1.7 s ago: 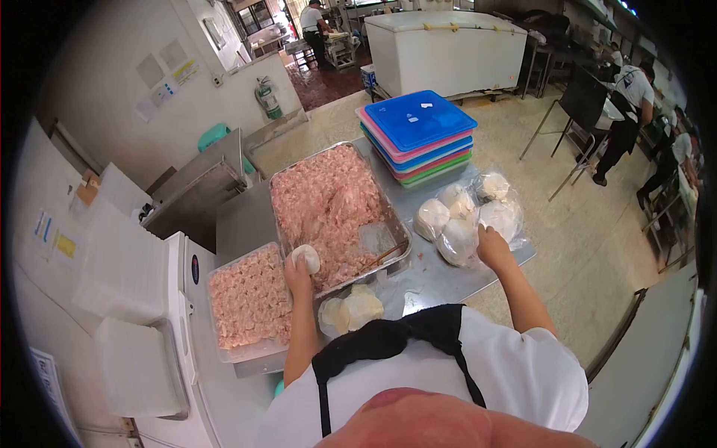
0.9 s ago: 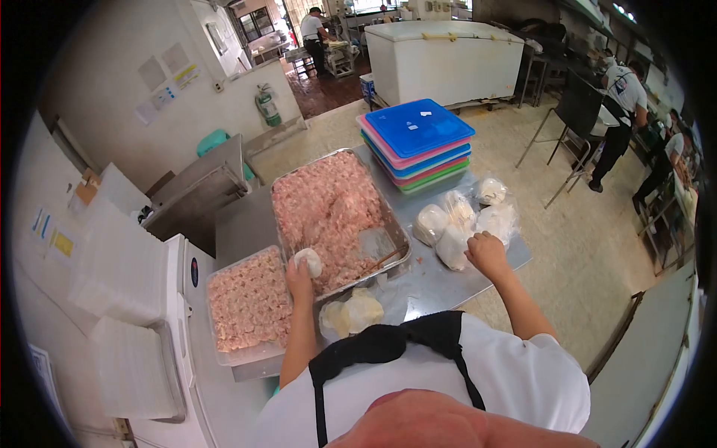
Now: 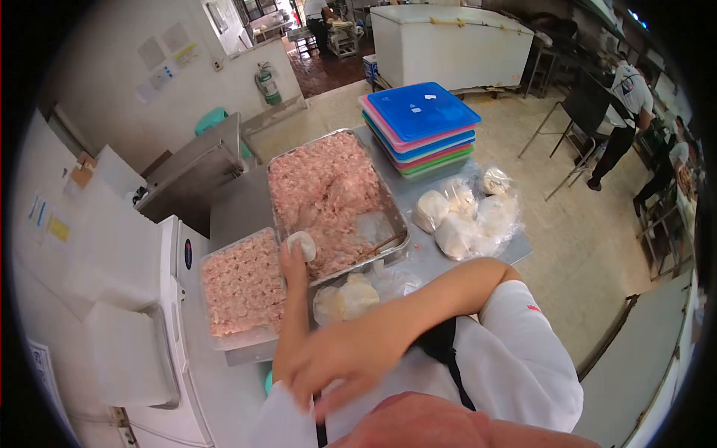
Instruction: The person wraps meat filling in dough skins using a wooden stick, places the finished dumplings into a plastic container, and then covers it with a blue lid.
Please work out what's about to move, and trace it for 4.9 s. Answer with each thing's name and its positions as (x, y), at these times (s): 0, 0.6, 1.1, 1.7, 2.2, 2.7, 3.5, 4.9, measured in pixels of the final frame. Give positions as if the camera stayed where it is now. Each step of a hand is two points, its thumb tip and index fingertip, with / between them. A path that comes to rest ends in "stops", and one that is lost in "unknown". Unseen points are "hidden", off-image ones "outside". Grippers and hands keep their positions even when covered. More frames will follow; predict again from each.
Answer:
wooden stick: (382, 245) (382, 245) (382, 245) (382, 245) hidden hidden (361, 254) (341, 230)
left hand: (296, 243)/(295, 238) (330, 232)/(329, 224) (350, 211)/(349, 204) (372, 194)/(370, 188) (395, 207)/(397, 201) (391, 220)/(392, 213) (372, 298)/(373, 292) (284, 252)/(287, 243)
right hand: (331, 411)/(309, 410) outside/(325, 432) (335, 436)/(315, 422) (321, 380)/(312, 368) (337, 444)/(313, 436) (471, 402)/(431, 399) (374, 251)/(369, 247) (347, 231)/(347, 240)

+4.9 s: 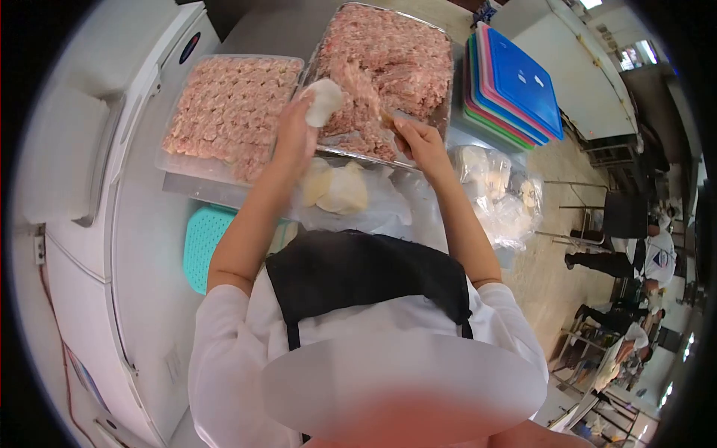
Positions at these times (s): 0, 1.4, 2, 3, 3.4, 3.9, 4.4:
wooden stick: (383, 114) (456, 127) (435, 122) (457, 136) (439, 137) (353, 144) (245, 153)
round dough skin: (323, 102) (391, 106) (387, 106) (405, 118) (393, 120) (312, 129) (223, 138)
left hand: (308, 95)/(317, 87) (405, 132)/(412, 97) (398, 126)/(393, 106) (417, 141)/(422, 118) (406, 142)/(406, 111) (326, 152)/(332, 129) (240, 159)/(244, 124)
right hand: (397, 122)/(386, 130) (470, 155)/(455, 145) (451, 146)/(443, 135) (472, 164)/(462, 147) (465, 167)/(463, 155) (401, 174)/(402, 153) (293, 181)/(296, 165)

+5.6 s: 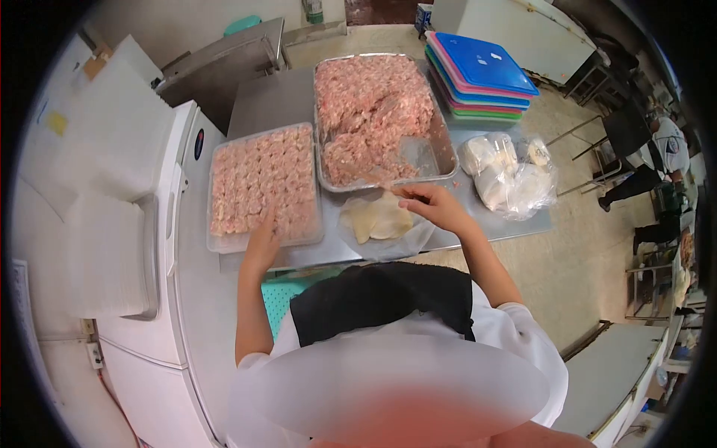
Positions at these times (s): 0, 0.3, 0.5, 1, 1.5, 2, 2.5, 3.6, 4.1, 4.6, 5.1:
wooden stick: (388, 187) (408, 157) (429, 148) (403, 175) (408, 171) (393, 121) (403, 139) (412, 137) (410, 144) (434, 124) (410, 138)
round dough skin: hidden hidden hidden (396, 207) (370, 195) (381, 122) (379, 130) (370, 144) (380, 146) (394, 144) (372, 143)
left hand: (274, 233)/(272, 200) (270, 234)/(269, 212) (301, 210)/(293, 190) (397, 214)/(390, 208) (363, 191)/(363, 187) (346, 109)/(369, 105) (337, 108)/(367, 112) (389, 153)/(380, 144) (397, 156)/(386, 138) (411, 153)/(399, 126) (386, 160)/(378, 145)
right hand: (403, 203)/(399, 193) (437, 167)/(436, 166) (450, 146)/(455, 147) (413, 175)/(417, 173) (421, 170)/(427, 172) (416, 141)/(408, 135) (435, 153)/(428, 141) (437, 143)/(427, 136) (444, 148)/(434, 143) (459, 132)/(452, 126) (436, 153)/(434, 146)

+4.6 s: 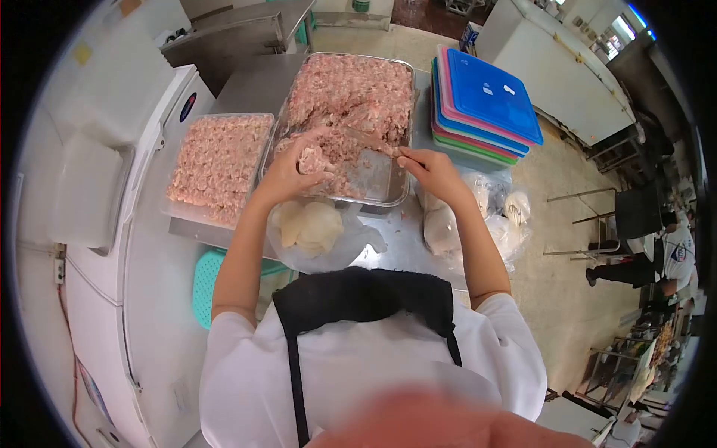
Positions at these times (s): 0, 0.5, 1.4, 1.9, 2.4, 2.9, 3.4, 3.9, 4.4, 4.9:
wooden stick: (378, 146) (351, 154) (346, 169) (301, 178) (335, 184) (335, 174) (362, 170) (371, 157) (348, 190) (351, 192)
round dough skin: (313, 160) (301, 153) (264, 153) (225, 160) (189, 207) (196, 202) (196, 207) hidden hidden hidden
round dough skin: hidden hidden hidden hidden hidden hidden hidden (322, 221) (286, 205) (269, 168)
left hand: (330, 174)/(327, 142) (310, 174)/(310, 156) (270, 170)/(275, 145) (234, 179)/(235, 159) (190, 218)/(186, 190) (198, 211)/(199, 184) (196, 210)/(193, 192) (328, 236)/(328, 222) (266, 190)/(279, 185) (253, 154)/(267, 149)
right hand: (402, 162)/(401, 152) (368, 179)/(372, 170) (352, 191)/(359, 183) (297, 202)/(305, 187) (314, 220)/(316, 211) (315, 205)/(315, 198) (365, 180)/(365, 175) (386, 167)/(391, 169) (356, 194)/(364, 193) (357, 192)/(370, 198)

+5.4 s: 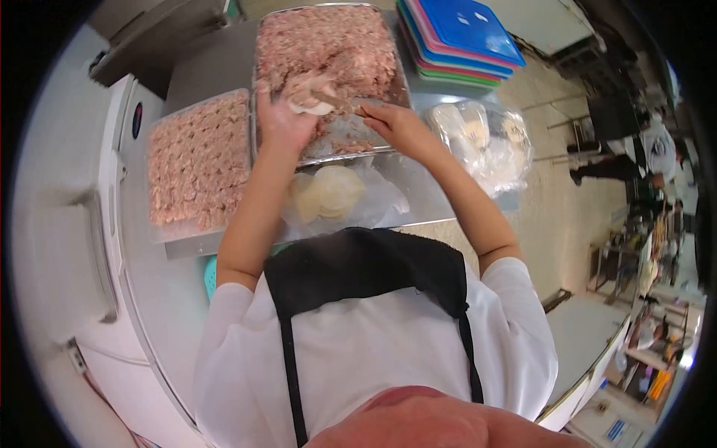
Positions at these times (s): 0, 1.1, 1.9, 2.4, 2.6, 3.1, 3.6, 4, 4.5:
wooden stick: (341, 104) (396, 119) (370, 113) (387, 100) (390, 115) (354, 128) (342, 120) (380, 105) (361, 94)
round dough skin: (310, 97) (294, 118) (300, 117) (335, 96) (352, 98) (340, 111) (315, 118) (330, 99) (329, 101)
left hand: (257, 82)/(304, 72) (260, 106)/(287, 96) (259, 106)/(290, 97) (300, 70)/(334, 71) (321, 69)/(346, 69) (350, 139)/(364, 105) (334, 135)/(337, 113) (342, 116)/(334, 76) (352, 111)/(346, 96)
right hand: (366, 121)/(365, 111) (419, 157)/(417, 153) (400, 130)/(385, 115) (427, 124)/(424, 112) (436, 137)/(430, 125) (410, 160)/(400, 146) (393, 139)/(385, 124) (412, 118)/(409, 112) (407, 108)/(399, 93)

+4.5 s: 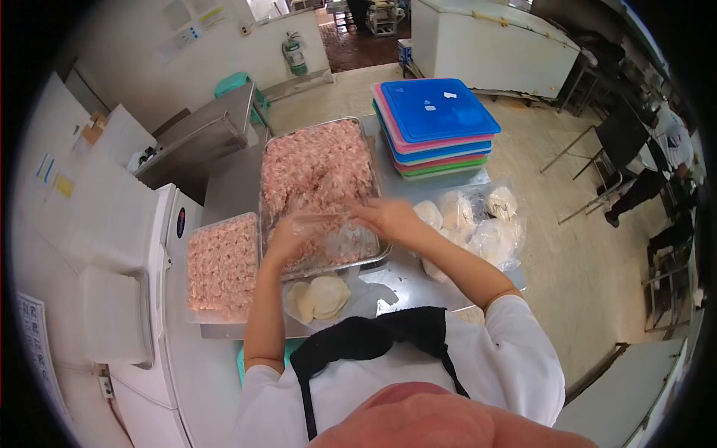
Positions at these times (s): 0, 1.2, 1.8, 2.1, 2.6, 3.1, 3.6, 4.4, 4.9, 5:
wooden stick: (326, 217) (276, 271) (294, 283) (296, 286) (306, 254) (347, 206) (343, 226) (337, 261) (299, 225) (312, 230)
round dough skin: (300, 227) (247, 275) (199, 313) (206, 307) (205, 311) hidden hidden hidden hidden hidden
round dough skin: hidden hidden hidden hidden hidden (328, 293) (309, 296) (250, 256) (279, 215) (279, 220)
left hand: (319, 233)/(316, 220) (261, 282)/(253, 262) (203, 320)/(194, 302) (218, 310)/(209, 289) (214, 312)/(211, 297) (326, 304)/(321, 293) (305, 292)/(305, 285) (239, 254)/(240, 245) (241, 211)/(267, 194) (239, 214)/(273, 199)
right hand: (360, 224)/(352, 212) (302, 285)/(299, 269) (293, 311)/(297, 300) (291, 314)/(297, 302) (318, 278)/(323, 279) (359, 208)/(365, 207) (360, 227)/(364, 225) (339, 261)/(348, 259) (305, 245)/(306, 236) (327, 251)/(328, 241)

